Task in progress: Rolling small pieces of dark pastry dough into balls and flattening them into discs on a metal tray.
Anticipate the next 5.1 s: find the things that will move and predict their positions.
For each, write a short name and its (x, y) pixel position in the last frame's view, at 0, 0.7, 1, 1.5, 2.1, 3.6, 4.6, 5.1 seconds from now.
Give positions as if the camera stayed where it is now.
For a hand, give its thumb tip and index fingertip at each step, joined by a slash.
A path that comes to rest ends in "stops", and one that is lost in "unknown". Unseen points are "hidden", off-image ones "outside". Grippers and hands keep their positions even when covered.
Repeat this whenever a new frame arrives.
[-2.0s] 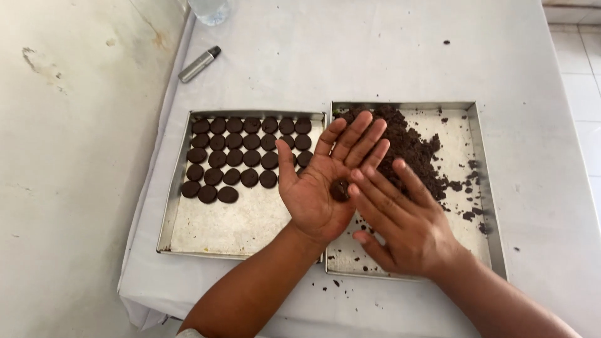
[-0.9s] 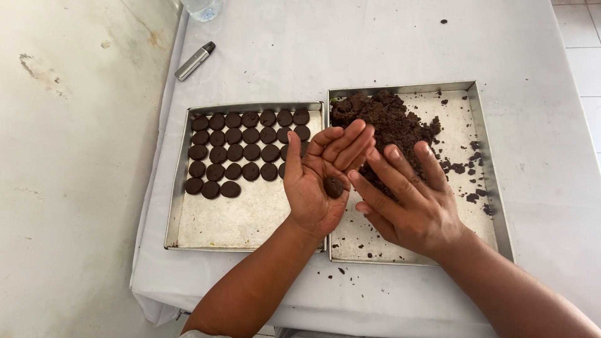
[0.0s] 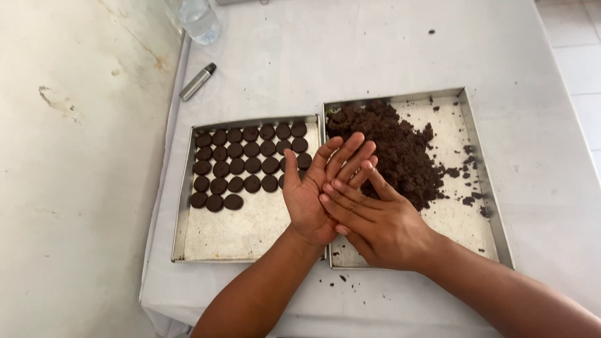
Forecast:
left hand: (285, 149)/(342, 140) (281, 148)/(326, 142) (279, 150)/(312, 149) (279, 152)/(320, 149) (294, 147)/(341, 144) (306, 149)/(350, 150) (294, 153)/(344, 146) (281, 151)/(337, 143)
right hand: (341, 218)/(324, 196) (349, 199)/(333, 194) (339, 220)/(319, 206) (338, 231)/(322, 200) (342, 210)/(330, 193) (342, 212)/(336, 199) (337, 235)/(320, 197) (336, 234)/(323, 188)

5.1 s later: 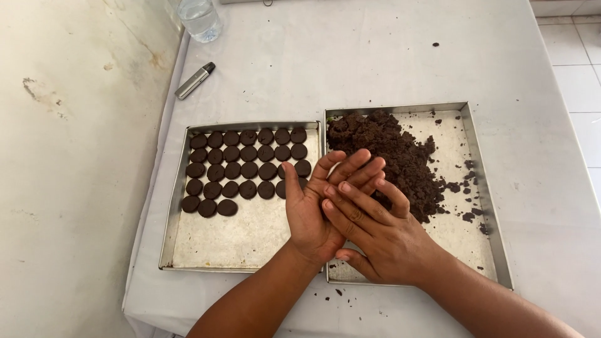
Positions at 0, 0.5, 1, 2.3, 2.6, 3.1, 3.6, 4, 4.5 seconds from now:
dark dough piece (first disc): hidden hidden (336, 204) hidden hidden hidden hidden hidden (323, 229)
left hand: (282, 164)/(342, 159) (320, 169)/(388, 171) (282, 165)/(342, 144) (272, 159)/(341, 136) (280, 165)/(349, 143) (283, 168)/(352, 138) (287, 168)/(359, 140) (275, 159)/(347, 128) (279, 161)/(346, 132)
right hand: (337, 254)/(325, 205) (354, 238)/(342, 190) (348, 235)/(336, 202) (341, 266)/(330, 217) (342, 261)/(333, 210) (343, 243)/(345, 190) (348, 259)/(339, 205) (341, 260)/(331, 210) (344, 302)/(317, 253)

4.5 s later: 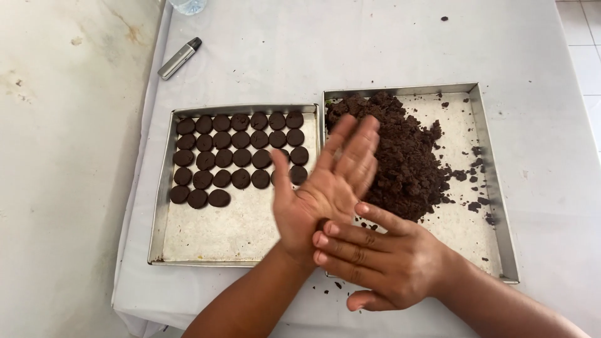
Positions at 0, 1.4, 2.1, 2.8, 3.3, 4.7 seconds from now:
dark dough piece (first disc): (324, 226) (335, 214) (331, 212) (326, 215) hidden (352, 219)
left hand: (275, 150)/(351, 117) (271, 159)/(347, 117) (267, 160)/(340, 120) (261, 159)/(340, 120) (282, 159)/(363, 127) (313, 164)/(359, 139)
right hand: (347, 305)/(317, 252) (354, 260)/(340, 222) (343, 270)/(328, 224) (365, 255)/(339, 226) (341, 271)/(325, 228) (353, 221)/(362, 219)

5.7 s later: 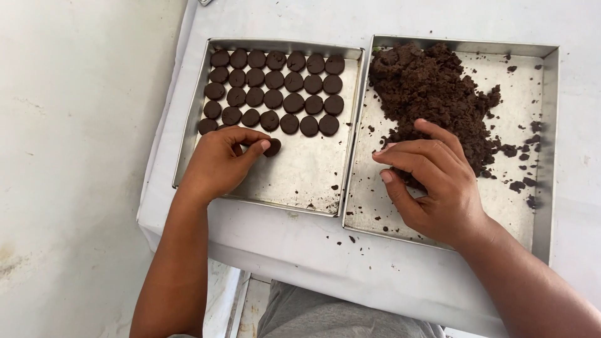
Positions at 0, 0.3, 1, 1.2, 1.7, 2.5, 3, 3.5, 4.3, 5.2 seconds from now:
left hand: (266, 143)/(270, 143) (265, 143)/(265, 132) (281, 170)/(272, 136) (279, 170)/(273, 134) (279, 170)/(271, 133) (312, 212)/(314, 225) (301, 204)/(303, 212) (305, 200)/(311, 203) (385, 91)/(428, 106) (387, 105)/(415, 134)
right hand: (388, 168)/(380, 160) (384, 170)/(375, 165) (389, 169)/(377, 169) (407, 165)/(397, 163) (483, 143)/(489, 108) (483, 110)/(475, 95) (496, 111)/(487, 108) (514, 156)/(495, 139) (419, 145)/(408, 138) (453, 161)/(442, 151)

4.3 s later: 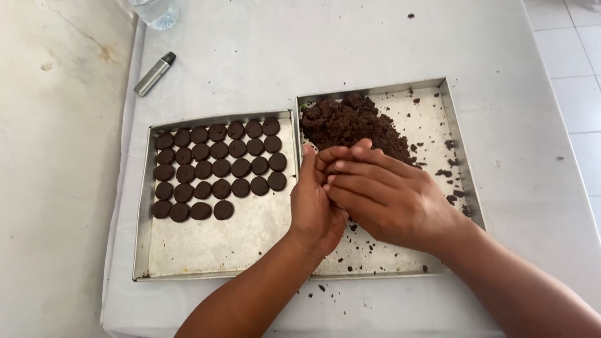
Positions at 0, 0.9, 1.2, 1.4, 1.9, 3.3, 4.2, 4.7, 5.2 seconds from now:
dark dough piece (second ball): hidden hidden hidden hidden (306, 207) (358, 169) hidden hidden hidden
left hand: (306, 147)/(344, 153) (313, 157)/(344, 176) (308, 157)/(348, 147) (282, 158)/(337, 131) (258, 152)/(322, 129) (348, 179)/(354, 152) (269, 163)/(321, 128) (283, 169)/(348, 139) (251, 162)/(302, 125)
right hand: (339, 193)/(329, 189) (363, 205)/(354, 198) (352, 215)/(333, 196) (333, 235)/(314, 193) (328, 248)/(305, 227) (362, 176)/(362, 169) (320, 263)/(303, 220) (338, 245)/(324, 190) (334, 249)/(307, 216)

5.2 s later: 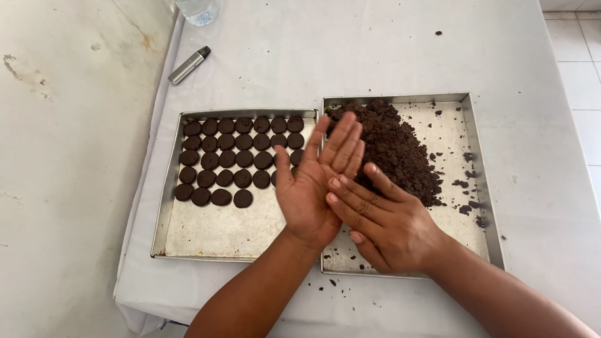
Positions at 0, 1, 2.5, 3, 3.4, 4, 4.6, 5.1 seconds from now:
dark dough piece (second ball): hidden (330, 192) (349, 174) (372, 170) (375, 170) hidden hidden (327, 204)
left hand: (277, 148)/(329, 119) (278, 149)/(333, 117) (281, 144)/(350, 115) (372, 176)/(378, 159) (366, 174)/(378, 143) (269, 151)/(341, 115) (284, 159)/(356, 126) (256, 160)/(318, 106)
right hand: (351, 234)/(328, 201) (348, 233)/(335, 188) (354, 183)/(354, 169) (392, 171)/(391, 176) (410, 162)/(400, 144) (350, 242)/(335, 211) (354, 259)/(333, 206) (356, 260)/(333, 214)

